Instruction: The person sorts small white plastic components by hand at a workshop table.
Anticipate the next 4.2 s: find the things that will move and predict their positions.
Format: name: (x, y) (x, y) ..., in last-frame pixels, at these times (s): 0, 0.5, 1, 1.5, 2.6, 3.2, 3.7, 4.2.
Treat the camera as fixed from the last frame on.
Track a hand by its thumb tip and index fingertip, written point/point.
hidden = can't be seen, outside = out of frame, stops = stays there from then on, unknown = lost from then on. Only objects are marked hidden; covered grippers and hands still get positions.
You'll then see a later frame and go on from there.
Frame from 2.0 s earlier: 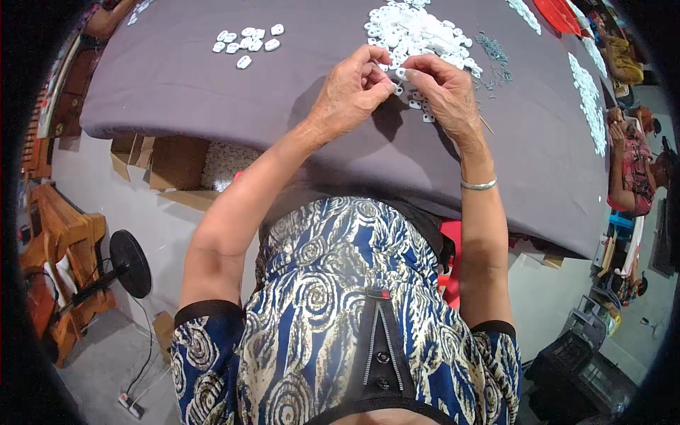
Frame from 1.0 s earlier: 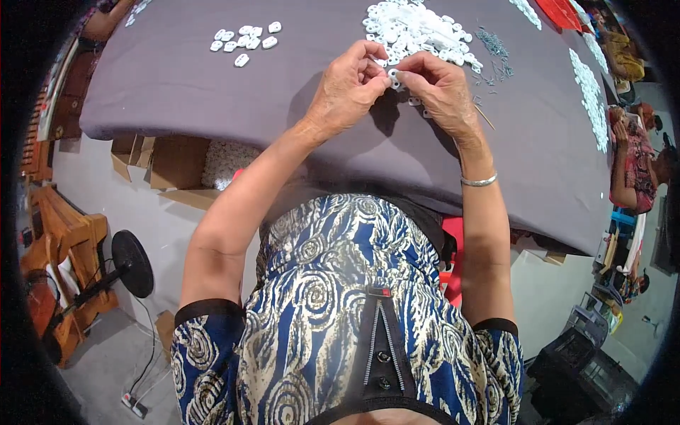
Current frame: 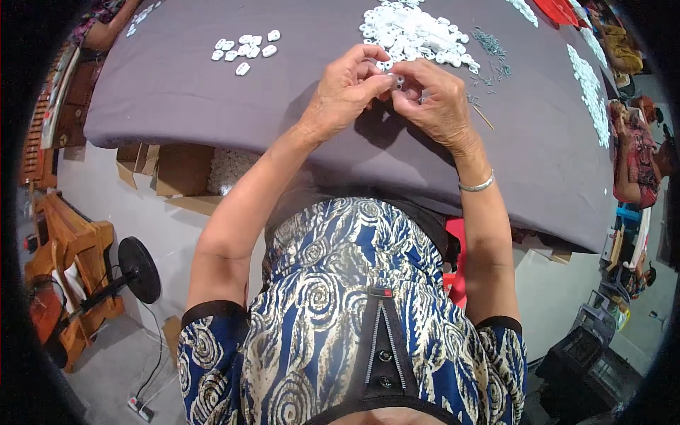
white plastic two-hole base piece: (398, 83) (392, 87) (390, 86) (357, 98) hidden hidden (365, 83) (377, 78)
white plastic oval cover piece: (397, 80) (393, 83) (389, 83) (357, 97) hidden hidden (365, 82) (379, 76)
left hand: (392, 78)/(391, 63) (389, 83)/(389, 64) (389, 80)/(397, 68) (338, 62)/(379, 72) (337, 55)/(367, 65) (337, 53)/(365, 64) (341, 48)/(374, 55) (365, 59)/(366, 59)
right hand: (398, 89)/(396, 71) (389, 99)/(392, 75) (382, 96)/(397, 88) (354, 105)/(359, 101) (353, 103)/(356, 98) (356, 105)/(357, 95) (356, 92)/(372, 90) (376, 90)/(391, 80)

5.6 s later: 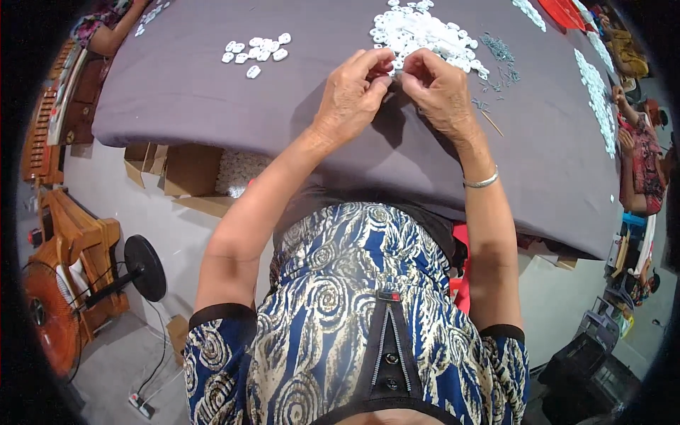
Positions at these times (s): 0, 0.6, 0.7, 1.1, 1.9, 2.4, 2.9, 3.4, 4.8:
white plastic two-hole base piece: (392, 76) (395, 75) (392, 75) (393, 78) (400, 81) (407, 89) (408, 94) (402, 91) (371, 59)
left hand: (388, 77)/(391, 59) (390, 76)/(388, 56) (390, 77)/(386, 56) (390, 79)/(385, 60) (396, 82)/(390, 65) (403, 89)/(397, 69) (403, 93)/(397, 71) (404, 90)/(396, 69) (368, 60)/(358, 46)
right hand: (407, 77)/(410, 72) (414, 71)/(411, 65) (444, 59)/(440, 55) (456, 89)/(457, 84) (445, 87)/(448, 87) (414, 76)/(410, 79) (411, 78)/(408, 84) (403, 80)/(410, 84) (397, 84)/(396, 79)

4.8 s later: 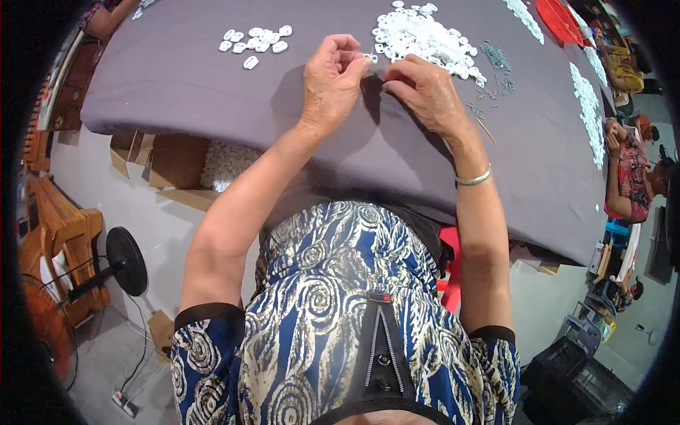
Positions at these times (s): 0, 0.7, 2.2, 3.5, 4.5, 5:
white plastic two-hole base piece: (371, 58) (376, 62) (385, 71) (389, 79) (395, 80) (390, 77)
white plastic oval cover piece: hidden (394, 61) (400, 60) (389, 71) stops
left hand: (368, 59)/(358, 44) (372, 62)/(363, 47) (379, 70)/(372, 53) (385, 81)/(380, 59) (386, 77)/(383, 61) (385, 72)/(382, 58)
right hand: (394, 84)/(393, 79) (400, 64)/(405, 60) (404, 63)/(400, 59) (398, 69)/(395, 68) (386, 90)/(389, 67) (387, 84)/(385, 73)

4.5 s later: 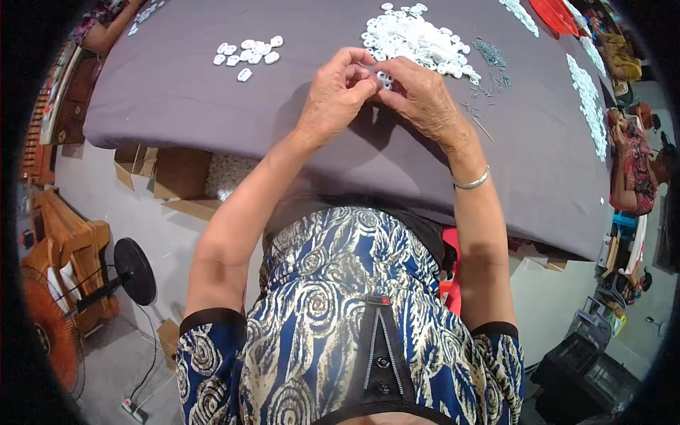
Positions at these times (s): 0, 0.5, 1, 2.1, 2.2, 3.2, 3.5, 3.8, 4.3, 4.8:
white plastic two-hole base piece: (385, 83) (380, 81) (377, 81) hidden hidden hidden hidden (324, 50) (264, 26) (264, 26)
white plastic oval cover piece: (382, 76) (378, 79) (377, 80) hidden hidden hidden hidden (324, 49) (264, 26) (264, 26)
white plastic two-hole base piece: hidden hidden hidden hidden hidden hidden hidden hidden (397, 70) (380, 77)
left hand: (376, 81)/(373, 65) (375, 76)/(372, 62) (373, 73)/(366, 56) (355, 58)/(377, 65) (351, 55)/(374, 66) (353, 51)/(371, 61) (360, 64)/(360, 66) (314, 38)/(314, 41) (311, 34)/(301, 23) (370, 72)/(371, 57)
right hand: (377, 94)/(378, 71) (378, 88)/(374, 77) (373, 86)/(371, 77) (349, 83)/(355, 83) (347, 82)/(352, 81) (347, 80)/(350, 78) (352, 78)/(369, 78) (391, 63)/(402, 62) (405, 72)/(410, 65) (387, 77)/(385, 66)

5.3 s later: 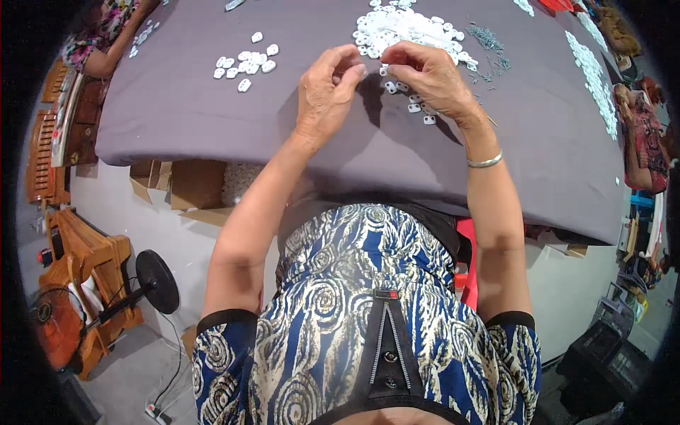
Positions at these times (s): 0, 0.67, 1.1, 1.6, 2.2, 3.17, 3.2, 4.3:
white plastic two-hole base piece: (385, 70) (375, 70) (375, 68) (373, 68) stops
right hand: (392, 70)/(387, 61) (380, 68)/(375, 64) (380, 67)/(378, 67) (377, 68)/(376, 70) (376, 69)/(373, 71) (372, 68)/(376, 65) (371, 70)/(377, 64) (378, 66)/(375, 71)

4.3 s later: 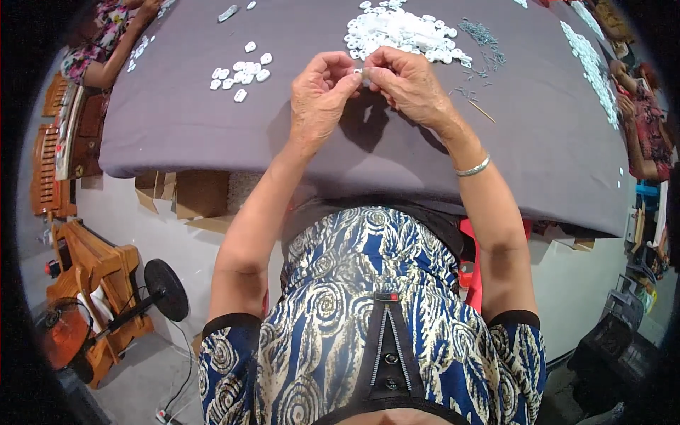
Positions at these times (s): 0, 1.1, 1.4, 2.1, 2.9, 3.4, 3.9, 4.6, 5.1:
white plastic two-hole base piece: (360, 74) (368, 79) (372, 81) (368, 79) (363, 81) (365, 78) (338, 67) stops
white plastic oval cover piece: hidden hidden hidden hidden hidden (379, 63) (356, 76) (354, 77) (362, 70)
left hand: (358, 75)/(353, 61) (364, 79)/(357, 63) (368, 81)/(360, 64) (367, 82)/(358, 63) (365, 77)/(353, 64) (362, 77)/(349, 62) (336, 68)/(324, 56) stops
right hand: (368, 69)/(366, 75) (440, 86)/(442, 82) (387, 60)/(381, 56) (371, 64)/(368, 71) (366, 70)/(371, 74) (381, 53)/(380, 57) (412, 50)/(412, 49) (362, 78)/(362, 69) (370, 70)/(367, 63)

